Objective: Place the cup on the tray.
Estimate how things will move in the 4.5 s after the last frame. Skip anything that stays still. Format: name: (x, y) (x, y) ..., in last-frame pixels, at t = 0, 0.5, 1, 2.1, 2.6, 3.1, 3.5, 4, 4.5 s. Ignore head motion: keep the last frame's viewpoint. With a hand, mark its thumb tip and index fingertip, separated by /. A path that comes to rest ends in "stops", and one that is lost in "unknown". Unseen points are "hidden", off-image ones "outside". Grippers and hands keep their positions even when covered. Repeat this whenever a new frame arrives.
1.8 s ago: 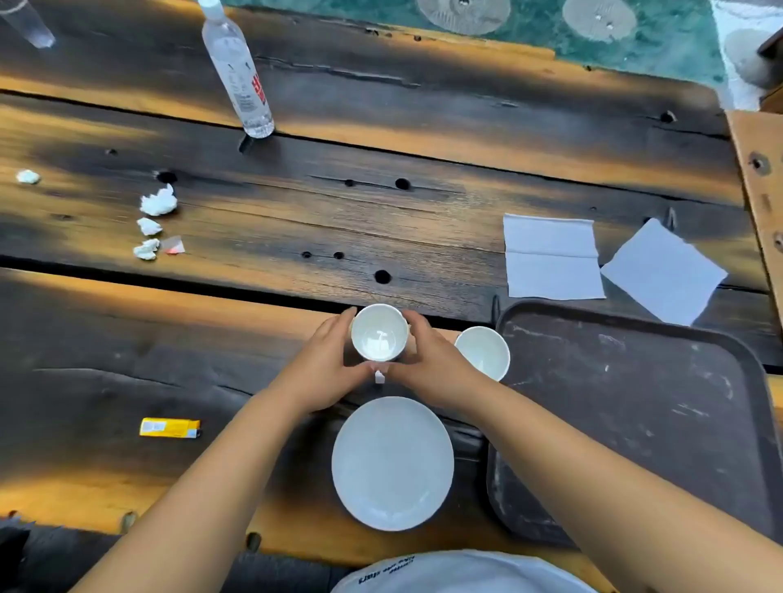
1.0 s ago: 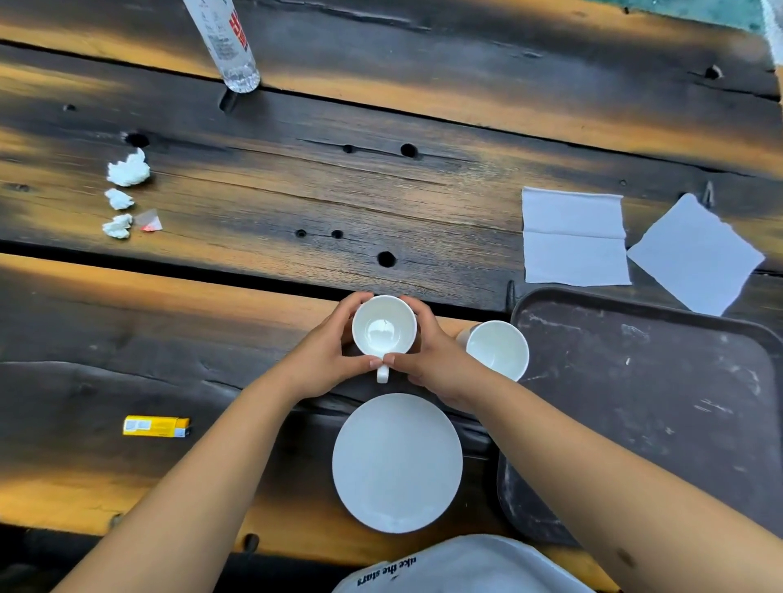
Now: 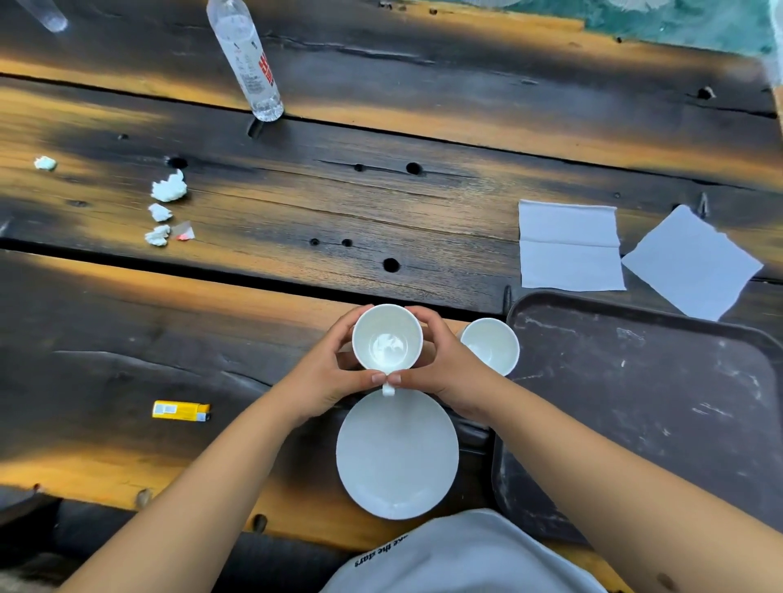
white mug: (388, 340) (444, 389) (507, 451) (768, 545) outside outside outside (775, 381) (770, 388)
left hand: (385, 381)/(378, 313) (450, 434)/(434, 353) (518, 514)/(492, 398) outside/(743, 490) outside outside outside (781, 410)/(773, 359) (780, 417)/(761, 362)
right hand: (383, 382)/(394, 314) (440, 434)/(450, 357) (498, 499)/(517, 417) outside/(768, 500) outside outside outside (779, 414)/(772, 367) (778, 423)/(770, 372)

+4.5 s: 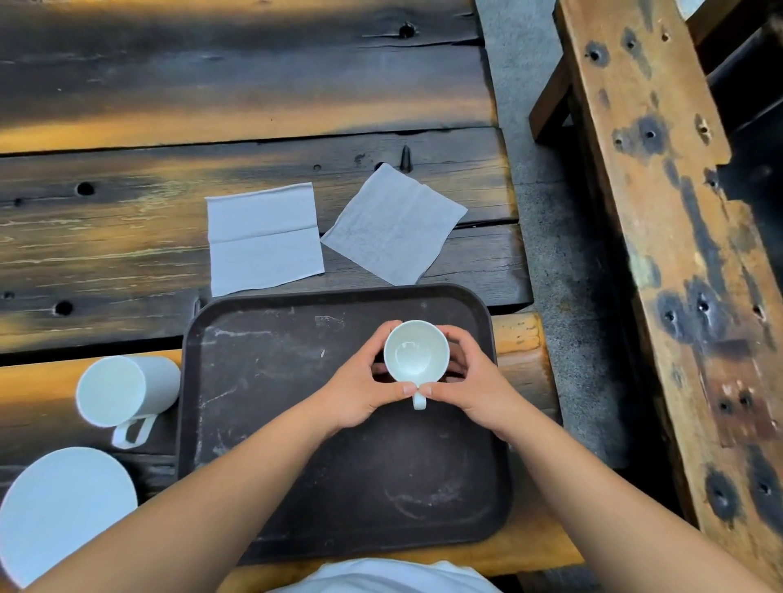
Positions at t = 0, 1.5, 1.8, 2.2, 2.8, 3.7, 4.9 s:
left hand: (420, 383)/(413, 327) (420, 391)/(410, 330) (419, 395)/(385, 321) (359, 431)/(349, 370) (326, 551)/(297, 444) outside/(106, 509) (60, 456)/(56, 382)
right hand: (420, 390)/(429, 333) (424, 395)/(434, 337) (421, 396)/(431, 335) (430, 416)/(465, 349) (357, 546)/(389, 425) (212, 569)/(218, 465) (107, 444)/(132, 377)

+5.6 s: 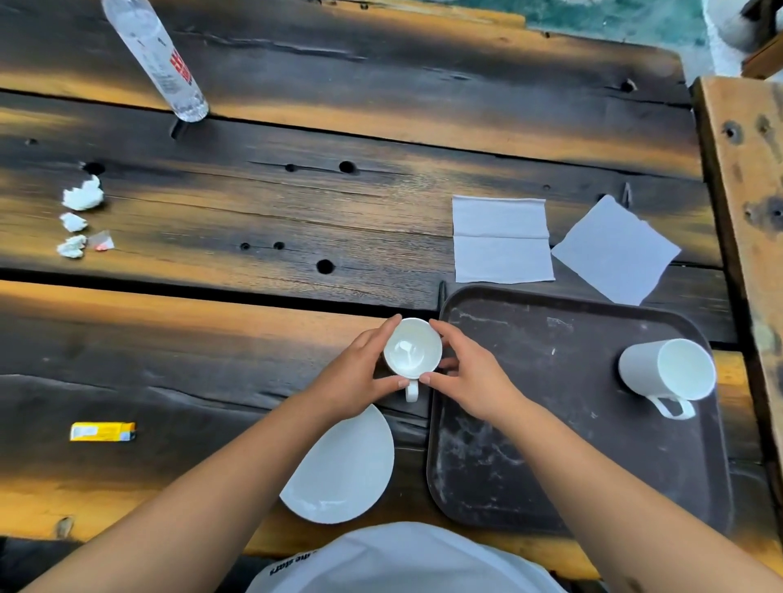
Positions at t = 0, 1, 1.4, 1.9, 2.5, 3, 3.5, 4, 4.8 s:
white mug: (412, 350) (397, 353) (401, 358) (418, 387) (477, 430) (537, 424) (557, 397) (553, 367) (545, 351)
left hand: (407, 379)/(396, 312) (392, 382)/(389, 326) (394, 391)/(390, 330) (419, 420)/(403, 347) (474, 462)/(467, 394) (544, 458)/(525, 381) (564, 435)/(547, 361) (568, 400)/(544, 336) (555, 382)/(544, 324)
right hand: (420, 377)/(427, 320) (393, 390)/(402, 324) (397, 390)/(417, 323) (415, 424)/(434, 350) (482, 478)/(500, 398) (544, 465)/(564, 394) (568, 435)/(584, 378) (563, 398)/(574, 343) (554, 383)/(564, 329)

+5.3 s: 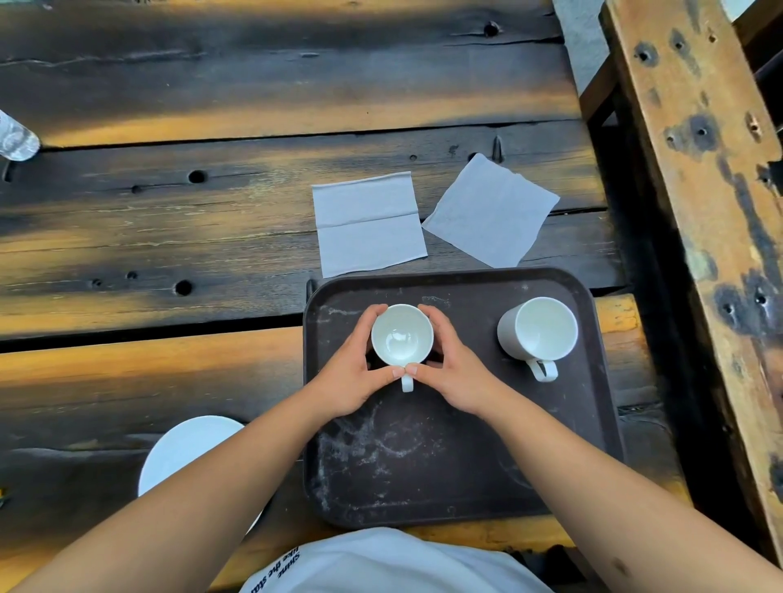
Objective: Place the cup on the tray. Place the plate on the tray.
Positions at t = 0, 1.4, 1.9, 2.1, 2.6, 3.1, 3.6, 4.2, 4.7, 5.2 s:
white round plate: (193, 465) (193, 465) (193, 465) (193, 465) (193, 465) (193, 465) (193, 465) (200, 489) (206, 484) (199, 492)
left hand: (406, 368)/(392, 308) (350, 472)/(324, 389) (321, 574)/(292, 448) (300, 591)/(270, 467) outside/(189, 510) outside/(145, 535) (172, 561)/(150, 499) (162, 510)/(139, 472) (139, 496)/(145, 476) (140, 521)/(144, 501)
right hand: (405, 370)/(412, 309) (388, 473)/(412, 375) (344, 566)/(382, 434) (322, 592)/(361, 450) outside/(273, 487) (234, 576)/(226, 489) (238, 533)/(237, 456) (226, 496)/(234, 433) (246, 474)/(253, 433) (260, 471)/(233, 450)

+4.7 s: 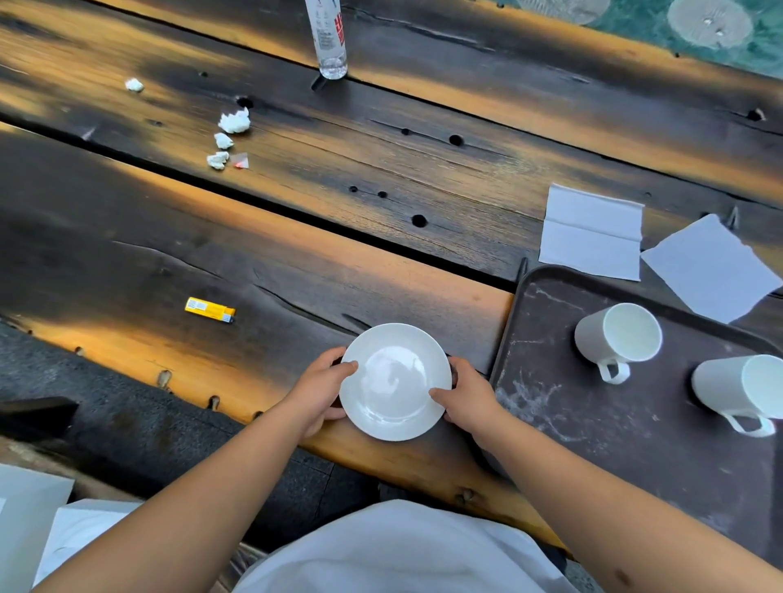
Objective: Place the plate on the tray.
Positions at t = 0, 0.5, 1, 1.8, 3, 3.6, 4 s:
white round plate: (395, 381) (395, 384) (411, 385) (514, 425) (562, 434) (559, 425) (554, 425)
left hand: (354, 362)/(354, 351) (348, 382)/(353, 369) (359, 388)/(368, 369) (470, 415)/(482, 396) (531, 419)/(547, 405) (533, 417)/(534, 388) (531, 416)/(533, 382)
right hand: (433, 389)/(440, 360) (449, 391)/(437, 363) (471, 397)/(458, 368) (579, 459)/(574, 421) (635, 460)/(640, 425) (640, 450)/(632, 413) (633, 450)/(631, 415)

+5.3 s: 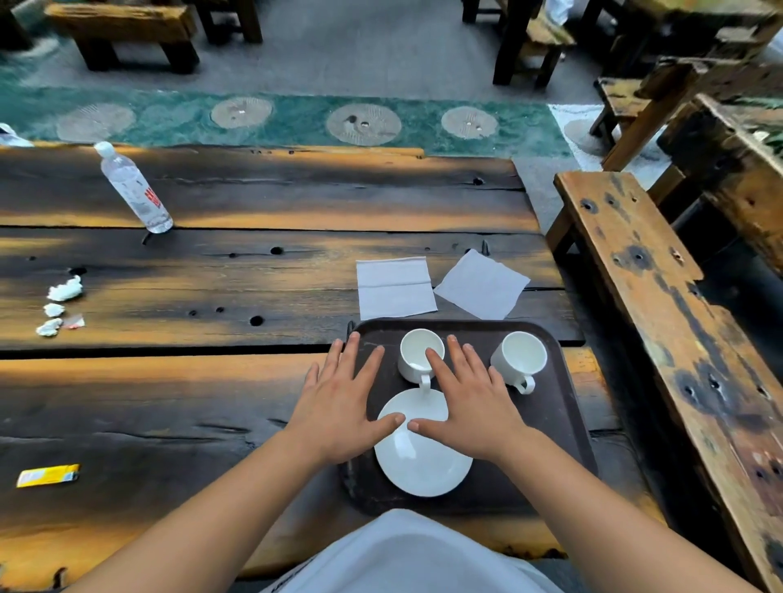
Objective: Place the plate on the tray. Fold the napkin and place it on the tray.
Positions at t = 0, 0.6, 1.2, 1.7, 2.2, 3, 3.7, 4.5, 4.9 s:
left hand: (402, 413)/(378, 342) (393, 370)/(376, 311) (385, 314)/(372, 279) (375, 292)/(371, 272) (367, 293)/(366, 278) (370, 297)/(367, 275) (373, 298)/(362, 272) (362, 269)/(358, 271) (360, 274)/(359, 275)
right hand: (410, 420)/(430, 347) (405, 382)/(422, 321) (408, 317)/(417, 282) (410, 298)/(411, 276) (407, 293)/(411, 281) (407, 273)/(411, 260) (403, 253)/(406, 257) (403, 297)/(404, 297) (404, 293)/(404, 294)

